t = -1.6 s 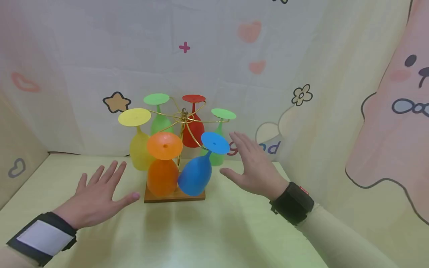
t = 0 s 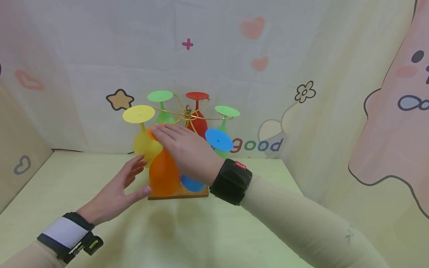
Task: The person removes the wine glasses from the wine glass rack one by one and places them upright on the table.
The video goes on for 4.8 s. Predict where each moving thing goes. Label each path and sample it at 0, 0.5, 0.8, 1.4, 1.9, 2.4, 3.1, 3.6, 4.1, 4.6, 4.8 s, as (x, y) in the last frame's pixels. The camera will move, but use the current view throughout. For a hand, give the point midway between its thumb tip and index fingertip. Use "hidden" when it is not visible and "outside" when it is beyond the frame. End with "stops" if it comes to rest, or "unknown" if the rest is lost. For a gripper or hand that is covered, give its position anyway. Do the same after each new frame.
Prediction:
orange plastic wine glass: (165, 170) (170, 167) (176, 166) (177, 174) (163, 196) (145, 235) (159, 202) (163, 195) (161, 194) (143, 186) (132, 182)
left hand: (154, 169) (151, 170) (149, 170) (142, 169) (135, 165) (133, 167) (157, 192) (170, 208) (164, 205) (147, 197) (136, 192)
right hand: (168, 142) (177, 138) (181, 138) (182, 150) (165, 170) (173, 190) (178, 209) (176, 207) (178, 207) (211, 194) (223, 187)

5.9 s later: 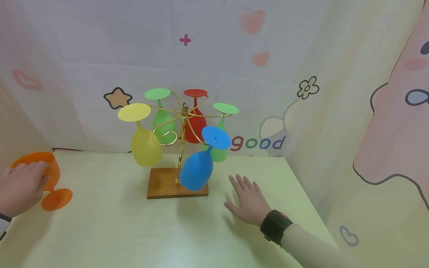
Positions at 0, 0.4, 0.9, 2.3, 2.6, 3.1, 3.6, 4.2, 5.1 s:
blue plastic wine glass: (200, 165) (200, 165) (200, 165) (199, 165) (197, 164) (195, 170) (199, 170) (204, 154) (220, 179)
left hand: (64, 173) (65, 172) (96, 147) (176, 143) stops

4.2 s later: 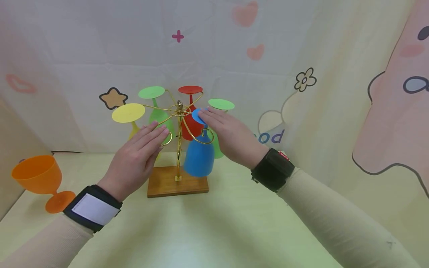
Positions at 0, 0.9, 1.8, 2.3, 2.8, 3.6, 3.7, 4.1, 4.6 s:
blue plastic wine glass: (200, 152) (217, 176) (194, 197) (192, 195) (186, 192) (169, 189) (164, 188) (135, 183) (95, 171)
left hand: (172, 141) (172, 140) (179, 185) (188, 207) (185, 204) (171, 197) (166, 196) (142, 191) (106, 174)
right hand: (210, 127) (227, 142) (214, 191) (204, 192) (202, 193) (213, 180) (216, 177) (225, 173) unknown

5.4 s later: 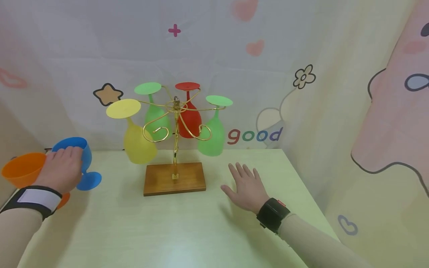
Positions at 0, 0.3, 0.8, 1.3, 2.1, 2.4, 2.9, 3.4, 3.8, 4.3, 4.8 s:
left hand: (94, 161) (95, 157) (93, 153) (93, 149) (155, 146) (173, 145) (171, 138) stops

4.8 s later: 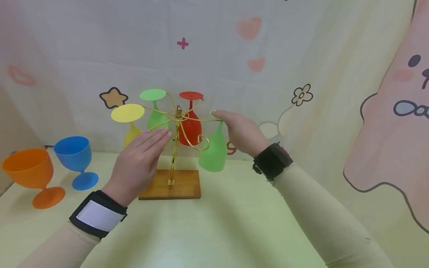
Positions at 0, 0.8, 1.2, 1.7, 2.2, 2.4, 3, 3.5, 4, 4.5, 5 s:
green plastic wine glass: (214, 148) (207, 132) (213, 127) (229, 147) (230, 172) (222, 185) (199, 197) (192, 193) (187, 192) (183, 191) (156, 189)
left hand: (172, 142) (173, 143) (174, 143) (176, 143) (177, 144) (178, 147) (178, 178) (188, 205) (189, 203) (182, 202) (156, 197)
right hand: (224, 120) (212, 104) (219, 100) (238, 118) (241, 144) (239, 159) (221, 186) (206, 191) (201, 193) (202, 190) (214, 182)

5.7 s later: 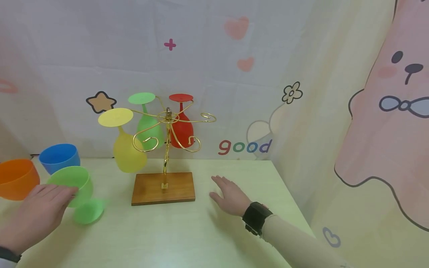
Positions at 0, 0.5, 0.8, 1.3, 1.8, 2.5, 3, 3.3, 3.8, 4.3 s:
green plastic wine glass: (76, 191) (57, 193) (54, 193) (48, 190) stops
left hand: (87, 193) (71, 190) (68, 188) (75, 184) (114, 167) (167, 151) (165, 145) stops

